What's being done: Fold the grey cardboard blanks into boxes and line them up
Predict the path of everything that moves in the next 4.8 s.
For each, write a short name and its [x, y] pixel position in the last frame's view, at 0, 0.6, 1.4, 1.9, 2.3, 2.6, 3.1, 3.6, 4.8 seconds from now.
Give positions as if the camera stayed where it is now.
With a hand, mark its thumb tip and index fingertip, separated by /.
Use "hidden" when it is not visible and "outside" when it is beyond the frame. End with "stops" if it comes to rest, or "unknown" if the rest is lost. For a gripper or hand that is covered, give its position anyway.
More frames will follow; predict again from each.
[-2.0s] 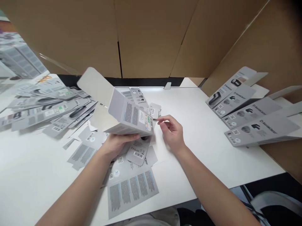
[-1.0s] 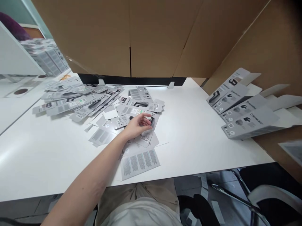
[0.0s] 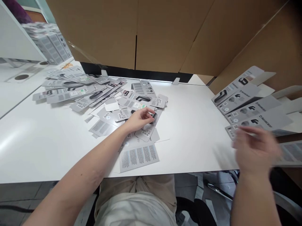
grey printed cardboard box blank: [137, 101] [137, 101] [147, 98] [146, 98] [135, 100] [134, 100] [132, 100] [137, 101] [136, 93]
left hand: [155, 121]/[154, 116] [156, 122]/[155, 122] [145, 109]/[149, 96] [140, 90]/[147, 98] [131, 88]/[147, 96] [131, 92]/[145, 96] [131, 91]/[144, 94] [143, 101]/[152, 99] [146, 97]/[138, 92]
right hand: [235, 128]/[231, 123] [162, 114]/[158, 112] [169, 108]/[164, 109] [167, 110]/[165, 109] [164, 115]/[161, 112] [164, 114]/[162, 112] [158, 119]/[157, 107] [149, 129]/[150, 123] [156, 122]/[154, 125]

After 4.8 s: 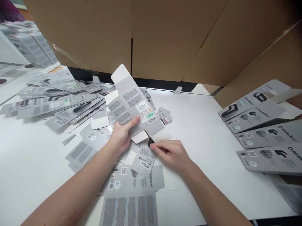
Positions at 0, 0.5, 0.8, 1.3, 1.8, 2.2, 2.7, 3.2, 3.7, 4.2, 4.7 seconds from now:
grey printed cardboard box blank: [131, 107] [133, 110] [138, 116] [145, 123] [142, 126] [141, 127] [140, 124] [140, 118] [140, 119] [135, 119] [142, 120]
left hand: [141, 115]/[133, 106] [137, 112]/[136, 111] [145, 121]/[138, 110] [147, 119]/[146, 117] [142, 115]/[141, 115] [140, 114]/[138, 115] [142, 117]/[139, 114] [132, 108]/[129, 107] [143, 117]/[138, 113] [132, 111]/[137, 115] [138, 116]/[148, 120]
right hand: [152, 146]/[150, 150] [157, 140]/[154, 141] [165, 134]/[166, 134] [158, 137]/[155, 128] [156, 139]/[152, 130] [156, 140]/[152, 130] [160, 137]/[156, 132] [158, 139]/[156, 132] [154, 144]/[155, 132] [155, 142]/[153, 142] [153, 143]/[154, 149]

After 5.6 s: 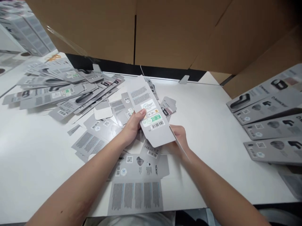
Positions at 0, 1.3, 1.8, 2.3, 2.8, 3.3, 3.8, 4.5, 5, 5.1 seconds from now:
grey printed cardboard box blank: [149, 112] [151, 112] [151, 110] [148, 110] [146, 103] [139, 110] [142, 113] [144, 111] [148, 109] [151, 106]
left hand: [145, 107]/[152, 111] [149, 110]/[154, 110] [151, 114]/[152, 110] [152, 113]/[150, 106] [151, 108]/[147, 104] [130, 94]/[137, 95] [139, 95]/[144, 100] [143, 101]/[148, 103] [144, 101]/[147, 103] [146, 101]/[149, 106]
right hand: [160, 135]/[164, 142] [161, 129]/[171, 137] [164, 126]/[176, 137] [167, 122]/[167, 114] [158, 126]/[161, 119] [163, 127]/[160, 125] [158, 131]/[159, 130] [160, 127]/[164, 137] [161, 123]/[162, 117] [162, 122]/[161, 116]

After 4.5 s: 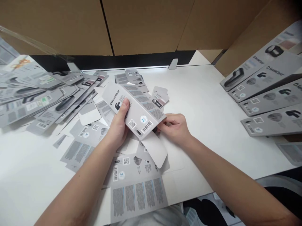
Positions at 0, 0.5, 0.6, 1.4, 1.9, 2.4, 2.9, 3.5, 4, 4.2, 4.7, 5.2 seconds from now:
grey printed cardboard box blank: [133, 108] [136, 105] [139, 101] [108, 93] [108, 94] [116, 95] [117, 95] [111, 96] [126, 100] [130, 101] [137, 103] [137, 105]
left hand: [127, 97]/[136, 97] [129, 97]/[135, 99] [131, 97]/[138, 101] [110, 94]/[114, 88] [110, 94]/[117, 89] [116, 96]/[123, 96] [114, 98]/[125, 97] [106, 92]/[119, 91] [128, 100]/[138, 100] [133, 102]/[142, 103] [142, 108]/[148, 108] [141, 111]/[144, 103]
right hand: [152, 122]/[159, 132] [153, 117]/[153, 111] [154, 116]/[152, 109] [153, 115]/[160, 127] [157, 115]/[161, 127] [155, 121]/[157, 133] [155, 118]/[160, 136] [146, 131]/[149, 112] [158, 126]/[171, 93] [155, 131]/[172, 97] [151, 129]/[164, 99] [148, 135]/[164, 104]

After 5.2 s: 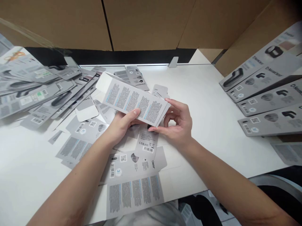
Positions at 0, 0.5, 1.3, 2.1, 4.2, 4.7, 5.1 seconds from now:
grey printed cardboard box blank: [135, 102] [114, 93] [123, 96] [128, 98] outside stops
left hand: [140, 108]/[143, 100] [115, 90]/[129, 91] [128, 97]/[138, 101] [142, 108]/[137, 108] [150, 118]/[146, 113] [143, 123]/[129, 99] [145, 128]/[132, 97]
right hand: [146, 132]/[163, 101] [160, 119]/[164, 117] [155, 119]/[157, 120] [162, 118]/[166, 118] [190, 156]/[194, 147] [151, 117]/[157, 95] [164, 102]/[165, 87]

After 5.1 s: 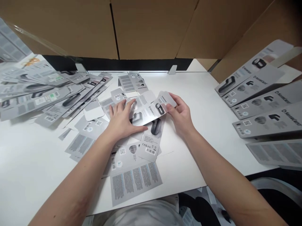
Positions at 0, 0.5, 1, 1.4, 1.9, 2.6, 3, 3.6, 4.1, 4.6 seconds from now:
flat grey printed cardboard blank: [143, 110] [92, 92] [112, 102] [127, 108] [129, 108] [127, 99] [132, 101] [138, 96] [137, 105] [138, 111]
left hand: [146, 129]/[135, 100] [91, 90]/[113, 87] [98, 91]/[122, 94] [121, 100]/[142, 104] [135, 114]/[145, 105] [135, 101]/[132, 103] [142, 104]/[137, 109] [137, 100]/[135, 105] [138, 102]/[137, 102] [142, 106]/[138, 105]
right hand: [164, 104]/[165, 92] [155, 130]/[157, 94] [146, 144]/[143, 122] [142, 140]/[143, 116] [148, 122]/[145, 117] [158, 109]/[154, 104] [146, 118]/[149, 111] [151, 114]/[154, 107] [151, 117]/[152, 106] [145, 122]/[147, 109]

